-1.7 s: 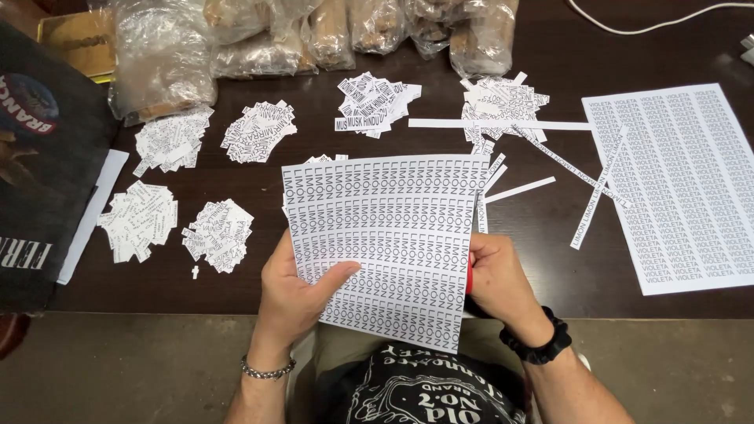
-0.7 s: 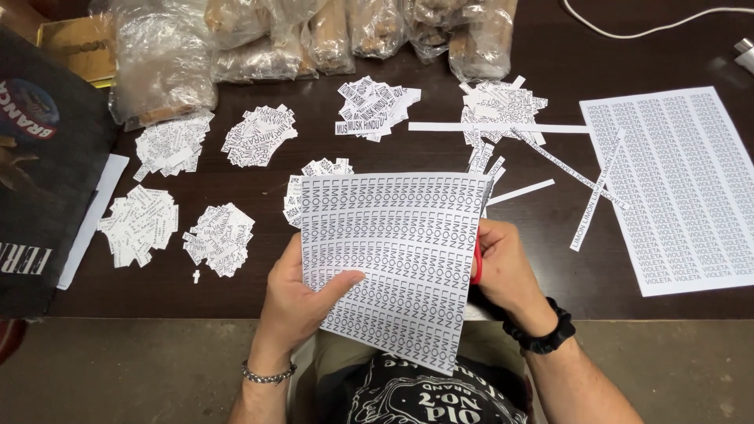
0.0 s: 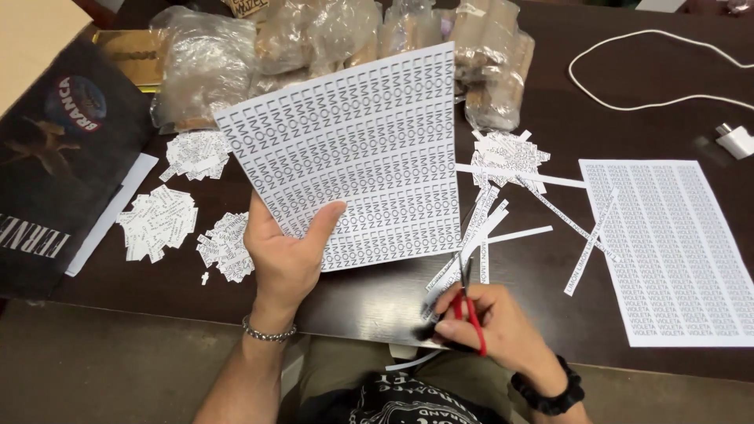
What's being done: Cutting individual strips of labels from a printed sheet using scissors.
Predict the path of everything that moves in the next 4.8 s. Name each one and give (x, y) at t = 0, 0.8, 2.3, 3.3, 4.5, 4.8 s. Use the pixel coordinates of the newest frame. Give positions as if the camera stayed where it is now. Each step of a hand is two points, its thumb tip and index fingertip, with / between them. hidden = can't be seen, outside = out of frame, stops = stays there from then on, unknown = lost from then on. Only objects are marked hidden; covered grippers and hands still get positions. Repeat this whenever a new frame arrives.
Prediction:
LIMON label sheet: (359, 165) (375, 185) (393, 209) (400, 223) (396, 246) (399, 256)
red-handled scissors: (464, 300) (457, 300) (466, 296) (469, 298) (470, 285) (473, 285)
left hand: (340, 206)/(290, 159) (352, 221)/(310, 177) (366, 235)/(336, 191) (373, 246)/(348, 203) (373, 261)/(352, 226) (372, 265)/(353, 231)
right hand: (435, 327)/(438, 320) (426, 316)/(432, 321) (429, 305)/(435, 317) (438, 303)/(430, 308) (419, 291)/(430, 285) (420, 288)/(433, 285)

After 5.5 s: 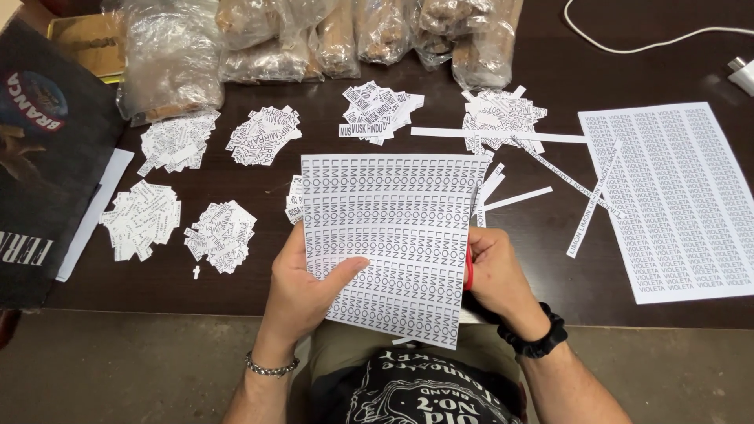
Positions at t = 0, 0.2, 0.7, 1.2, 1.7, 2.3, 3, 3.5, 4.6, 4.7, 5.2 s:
LIMON label sheet: (390, 245) (389, 247) (393, 256) (391, 247) (324, 135) (346, 156) (349, 159) (347, 157) (365, 171) (366, 171) (370, 179)
red-handled scissors: (470, 247) (468, 248) (474, 240) (479, 215) (450, 282) (447, 274) (445, 272) (444, 269) (450, 265) stops
left hand: (364, 255)/(341, 222) (365, 258)/(342, 224) (368, 260)/(345, 228) (368, 259)/(343, 226) (315, 184)/(252, 137) (329, 197)/(275, 151) (332, 197)/(281, 154) (331, 197)/(279, 154) (344, 207)/(301, 161) (345, 206)/(299, 159) (349, 211)/(319, 178)
right hand: (413, 258)/(426, 253) (414, 254)/(427, 251) (418, 250)/(431, 244) (437, 225)/(449, 236) (424, 312)/(426, 306) (416, 296)/(422, 299) (413, 296)/(421, 301) (410, 291)/(422, 302) (414, 280)/(422, 296) (414, 280)/(423, 297) (419, 282)/(426, 290)

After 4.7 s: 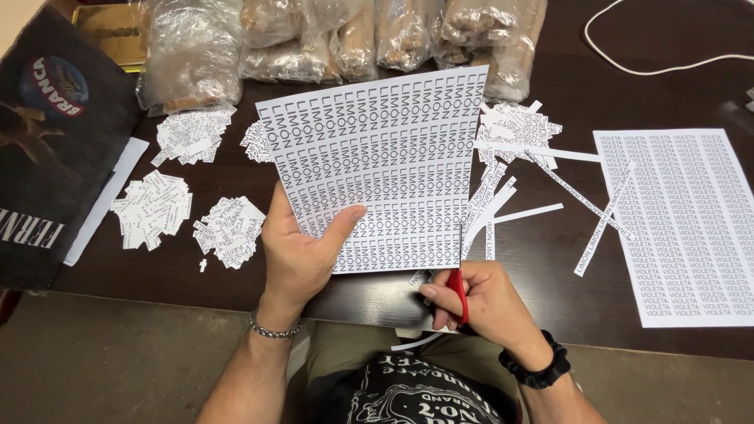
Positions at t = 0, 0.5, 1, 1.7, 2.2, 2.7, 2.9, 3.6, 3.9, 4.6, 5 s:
LIMON label sheet: (383, 177) (387, 184) (395, 195) (403, 213) (402, 212) (402, 225) (402, 227) (402, 242) (402, 242) (401, 256) (403, 253)
red-handled scissors: (459, 276) (465, 274) (470, 279) (474, 275) (473, 276) (473, 270) (473, 270) (477, 260) (474, 261) (475, 263) (479, 253)
left hand: (360, 210)/(318, 160) (364, 215)/(336, 181) (368, 221)/(341, 187) (376, 232)/(351, 193) (378, 235)/(354, 198) (379, 242)/(355, 203) (379, 245)/(356, 205) (378, 254)/(355, 213) (380, 256)/(359, 215) (379, 266)/(360, 212) (382, 259)/(362, 206)
right hand: (422, 288)/(429, 305) (427, 290)/(434, 299) (427, 291)/(434, 298) (426, 291)/(436, 291) (427, 293)/(437, 288) (419, 279)/(430, 272) (417, 280)/(431, 272) (423, 268)/(439, 270) (417, 267)/(433, 268) (431, 265)/(427, 253) (435, 252)/(432, 239)

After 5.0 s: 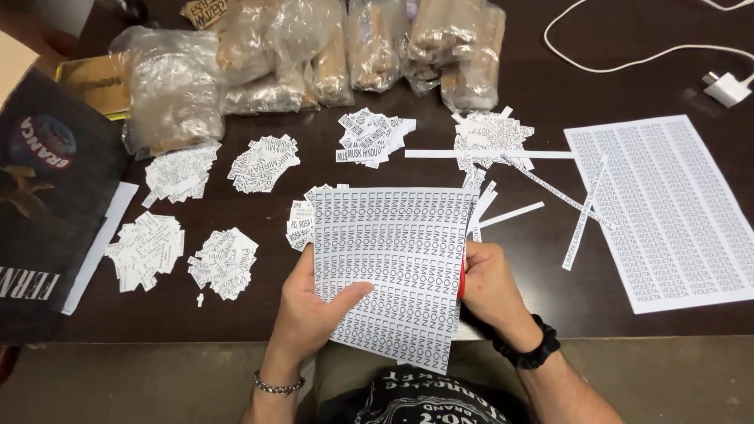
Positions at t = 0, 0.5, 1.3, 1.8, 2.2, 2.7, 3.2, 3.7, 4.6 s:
LIMON label sheet: (390, 274) (376, 257) (349, 203) (352, 211) (350, 209) (359, 217) (360, 219) (366, 225) (372, 232)
red-handled scissors: (464, 266) (489, 198) (442, 306) (440, 306) (439, 304) (441, 303) (441, 300) (445, 301) (449, 299)
cut LIMON label strip: hidden (482, 253) (491, 236) stops
left hand: (370, 283)/(347, 234) (357, 273)/(332, 229) (335, 238)/(288, 200) (337, 242)/(295, 207) (336, 242)/(296, 207) (340, 246)/(301, 210) (343, 248)/(301, 208) (349, 253)/(316, 214) (358, 261)/(328, 218)
right hand: (422, 270)/(418, 258) (456, 207)/(474, 214) (412, 337)/(418, 330) (410, 331)/(416, 332) (410, 326)/(423, 332) (407, 325)/(418, 333) (407, 319)/(419, 333) (409, 317)/(419, 329) (412, 317)/(420, 323)

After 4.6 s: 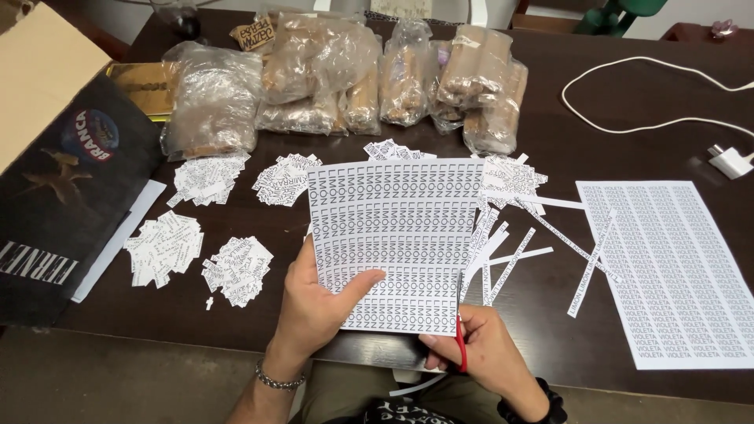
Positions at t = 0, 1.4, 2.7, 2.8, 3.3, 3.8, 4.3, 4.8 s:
LIMON label sheet: (395, 247) (398, 264) (401, 277) (401, 280) (403, 287) (403, 292) (404, 298) (402, 300)
red-handled scissors: (459, 324) (462, 325) (463, 322) (465, 318) (466, 315) (468, 311) (471, 308) (475, 298)
left hand: (379, 274)/(354, 229) (380, 287)/(328, 240) (384, 295)/(360, 241) (384, 297)/(360, 241) (384, 305)/(345, 248) (385, 308)/(351, 248) (384, 314)/(339, 254) (383, 316)/(324, 264)
right hand: (421, 337)/(428, 345) (420, 331)/(415, 317) (424, 320)/(417, 305) (422, 322)/(418, 307) (423, 315)/(420, 299) (425, 312)/(422, 291) (428, 307)/(427, 289) (432, 300)/(431, 286)

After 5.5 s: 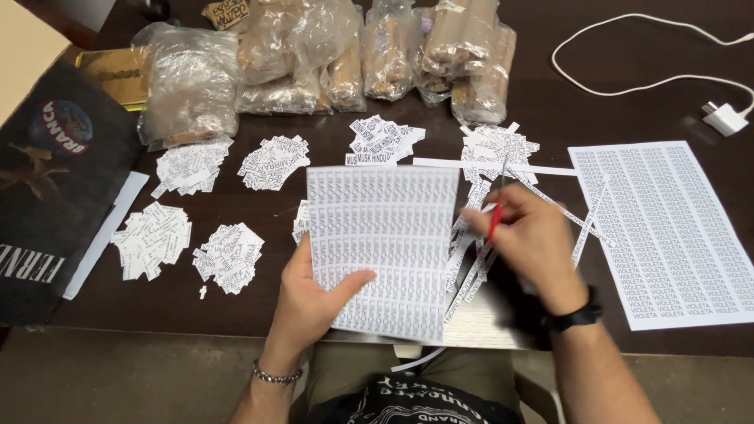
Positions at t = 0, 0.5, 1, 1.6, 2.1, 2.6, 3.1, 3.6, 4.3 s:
LIMON label sheet: (382, 253) (358, 189) (371, 213) (376, 217) (377, 216) (386, 222) (392, 235) (397, 246) (396, 255)
red-handled scissors: (496, 210) (448, 320) (444, 312) (446, 310) (448, 307) (452, 307) (456, 298) stops
cut LIMON label strip: (474, 271) (483, 256) stops
left hand: (369, 273)/(344, 222) (356, 231)/(299, 182) (365, 248)/(317, 202) (368, 250)/(319, 200) (370, 250)/(326, 201) (376, 253)/(336, 203) (382, 263)/(353, 216) (385, 271)/(354, 222) (383, 281)/(359, 234)
right hand: (469, 212)/(482, 209) (421, 352)/(427, 344) (414, 335)/(422, 338) (415, 329)/(420, 337) (413, 321)/(419, 336) (415, 316)/(433, 341) (422, 312)/(420, 320) (418, 315)/(417, 315) (415, 308)/(424, 299)

